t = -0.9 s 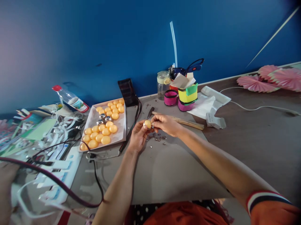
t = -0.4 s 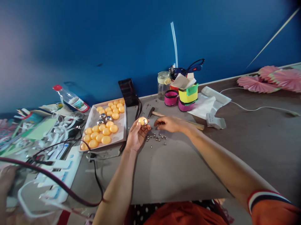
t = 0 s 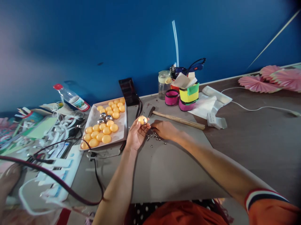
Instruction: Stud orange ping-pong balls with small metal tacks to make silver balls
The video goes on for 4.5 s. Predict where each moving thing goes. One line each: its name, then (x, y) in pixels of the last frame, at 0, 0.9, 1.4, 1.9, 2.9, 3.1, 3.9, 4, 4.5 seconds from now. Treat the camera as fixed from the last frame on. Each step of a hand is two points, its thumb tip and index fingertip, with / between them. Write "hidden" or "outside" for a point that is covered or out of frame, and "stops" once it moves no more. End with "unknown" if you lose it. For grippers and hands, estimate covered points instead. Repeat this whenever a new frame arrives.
left hand: (140, 122)/(142, 117) (140, 122)/(143, 118) (144, 124)/(146, 118) (146, 125)/(146, 118) (137, 121)/(138, 114) (138, 121)/(139, 115) (141, 122)/(142, 116) stops
right hand: (154, 129)/(151, 129) (153, 120)/(154, 120) (152, 121)/(152, 121) (151, 123)/(152, 123) (159, 133)/(152, 134) (158, 132)/(154, 135) (152, 123)/(152, 121) (151, 123)/(152, 123) (149, 125)/(151, 124)

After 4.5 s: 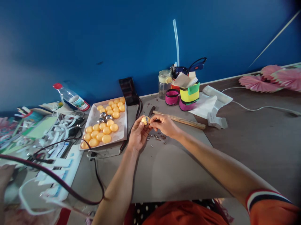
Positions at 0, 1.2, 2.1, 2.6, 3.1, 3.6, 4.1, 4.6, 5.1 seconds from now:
orange ping-pong ball partly studded with tacks: (145, 121) (144, 120) (144, 120) (144, 120) (137, 118) (140, 119) (145, 121) stops
left hand: (144, 123)/(143, 117) (141, 121)/(142, 116) (141, 121)/(142, 116) (141, 121)/(142, 116) (134, 120)/(135, 115) (138, 120)/(138, 115) (142, 123)/(143, 117) (144, 123)/(144, 117) (145, 124)/(145, 118)
right hand: (150, 125)/(151, 124) (155, 134)/(154, 137) (156, 126)/(154, 126) (155, 122)/(154, 122) (152, 130)/(146, 128) (155, 126)/(152, 127) (152, 122)/(151, 120) (150, 124)/(152, 123) (151, 124)/(152, 123)

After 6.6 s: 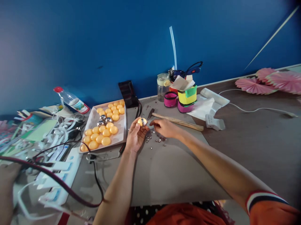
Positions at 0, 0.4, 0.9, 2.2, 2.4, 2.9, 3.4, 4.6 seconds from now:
orange ping-pong ball partly studded with tacks: (142, 122) (145, 123) (147, 124) (143, 123) (143, 122) (145, 123) (148, 125) (144, 123)
left hand: (140, 124)/(140, 118) (143, 125)/(143, 119) (144, 126)/(145, 120) (142, 125)/(141, 118) (140, 125)/(140, 118) (143, 126)/(143, 119) (146, 128)/(146, 121) (141, 125)/(142, 119)
right hand: (156, 128)/(151, 128) (154, 122)/(154, 121) (151, 124)/(153, 123) (153, 121)/(153, 122) (153, 130)/(150, 130) (153, 121)/(153, 122) (152, 123)/(153, 123) (155, 128)/(151, 129)

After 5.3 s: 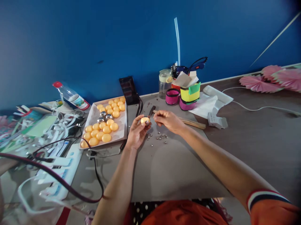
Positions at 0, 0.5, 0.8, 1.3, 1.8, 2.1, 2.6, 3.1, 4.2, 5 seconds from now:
orange ping-pong ball partly studded with tacks: (145, 121) (147, 122) (147, 122) (148, 123) (147, 122) (146, 121) (146, 121) (147, 122) (151, 124) (147, 121)
left hand: (145, 123)/(143, 117) (147, 124)/(145, 116) (148, 125)/(146, 117) (149, 125)/(147, 117) (148, 123)/(146, 116) (146, 123)/(144, 116) (146, 123)/(144, 116) (147, 123)/(146, 117) (153, 126)/(151, 120) (146, 123)/(145, 117)
right hand: (154, 119)/(155, 120) (152, 121)/(152, 120) (152, 121)/(152, 122) (153, 122)/(154, 122) (154, 121)/(155, 121) (161, 133)/(156, 133) (159, 128)/(154, 129) (156, 118)/(155, 116) (155, 125)/(155, 124) (164, 136)/(160, 138)

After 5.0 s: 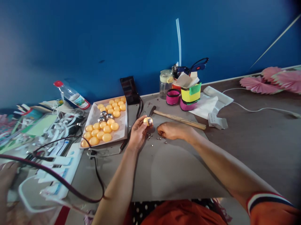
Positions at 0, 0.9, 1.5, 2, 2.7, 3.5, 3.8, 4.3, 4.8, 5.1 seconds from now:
right hand: (165, 136)/(161, 138) (155, 120)/(154, 119) (151, 122)/(152, 123) (151, 122)/(152, 124) (152, 122)/(153, 124) (163, 134)/(160, 131) (168, 135)/(165, 137) (167, 132)/(165, 131) (162, 122)/(161, 122) (156, 117)/(158, 118)

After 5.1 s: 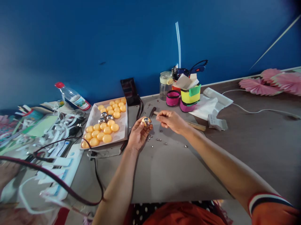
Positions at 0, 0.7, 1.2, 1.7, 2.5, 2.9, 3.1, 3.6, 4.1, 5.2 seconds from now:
small metal tack: hidden hidden hidden hidden hidden (157, 121) (156, 119) (158, 115) (155, 119) hidden
left hand: (144, 122)/(145, 118) (146, 124)/(147, 119) (148, 125)/(148, 120) (145, 123)/(147, 119) (144, 123)/(145, 118) (144, 123)/(145, 119) (145, 123)/(146, 119) (146, 124)/(147, 119) (146, 124)/(147, 119) (149, 126)/(149, 121)
right hand: (156, 118)/(158, 120) (152, 122)/(153, 123) (153, 124)/(154, 124) (158, 123)/(158, 123) (165, 131)/(162, 133) (158, 123)/(159, 123) (157, 121)/(158, 120) (159, 115)/(162, 116) (156, 121)/(157, 120) (154, 126)/(156, 124)

